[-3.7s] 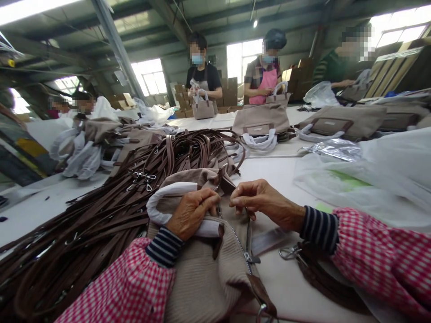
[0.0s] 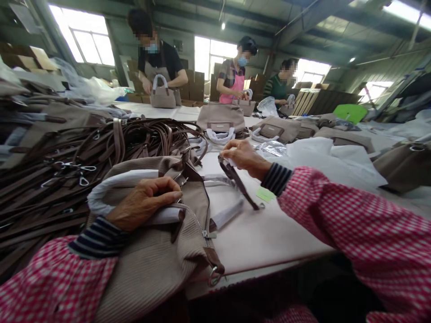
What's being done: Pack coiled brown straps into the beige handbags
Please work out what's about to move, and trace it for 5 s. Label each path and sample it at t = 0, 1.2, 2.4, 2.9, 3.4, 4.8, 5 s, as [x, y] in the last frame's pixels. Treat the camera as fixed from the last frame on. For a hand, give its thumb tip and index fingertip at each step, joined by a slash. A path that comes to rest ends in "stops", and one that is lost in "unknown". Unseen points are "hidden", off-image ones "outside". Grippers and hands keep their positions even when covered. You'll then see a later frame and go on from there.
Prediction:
coiled brown strap with metal clasps: [234, 177] [192, 174] [197, 173] [213, 170] [197, 174] [215, 170] [216, 171]
left hand: [184, 192]/[179, 198] [183, 195]/[180, 198] [182, 194]/[180, 198] [183, 194]/[180, 198] [182, 193]/[178, 197] [179, 185]/[168, 195] [180, 185]/[169, 195]
right hand: [222, 155]/[225, 156] [197, 184]/[195, 184] [199, 177]/[186, 174] [204, 201]/[203, 204] [186, 173]/[190, 172] [183, 180]/[182, 179] [185, 182]/[181, 176]

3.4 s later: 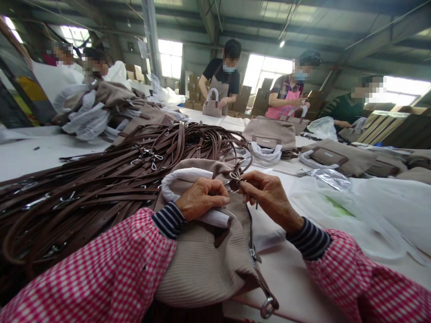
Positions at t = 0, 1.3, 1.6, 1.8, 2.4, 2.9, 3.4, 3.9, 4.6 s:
coiled brown strap with metal clasps: [246, 187] [265, 188] [266, 189] [266, 188] [272, 186] stops
left hand: [231, 201]/[225, 204] [228, 193]/[217, 199] [230, 193]/[218, 199] [231, 193]/[220, 199] [232, 189]/[226, 197] [228, 190]/[227, 196] stops
right hand: [238, 183]/[239, 182] [231, 188]/[230, 187] [232, 191]/[230, 184] [233, 194]/[229, 188] [232, 187]/[233, 192] [232, 187]/[232, 191] [232, 199]/[230, 199] [233, 196]/[232, 197] [237, 175]/[241, 179]

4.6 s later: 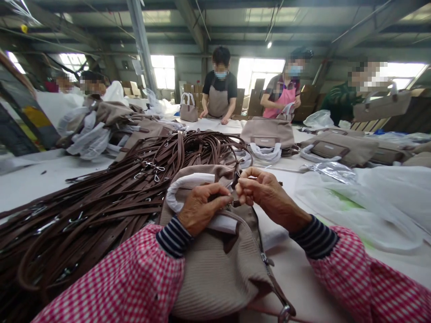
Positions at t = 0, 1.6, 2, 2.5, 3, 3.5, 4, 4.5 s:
right hand: [238, 180]/[243, 183] [233, 191]/[231, 195] [232, 192]/[231, 197] [230, 194]/[231, 198] [231, 196]/[234, 200] [235, 194]/[237, 200] stops

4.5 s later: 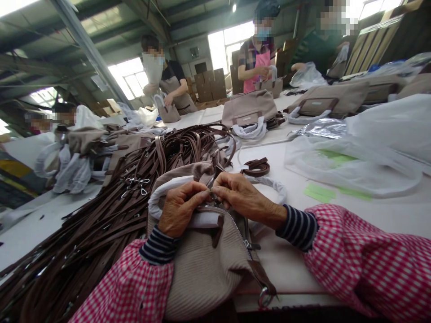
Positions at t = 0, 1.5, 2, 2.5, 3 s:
left hand: [209, 192]/[210, 196] [209, 192]/[208, 196] [212, 194]/[209, 200] [211, 200]/[214, 192] [202, 212]/[211, 215]
right hand: [212, 189]/[216, 196] [207, 189]/[213, 194] [208, 189]/[215, 194] [246, 169]/[242, 171] unknown

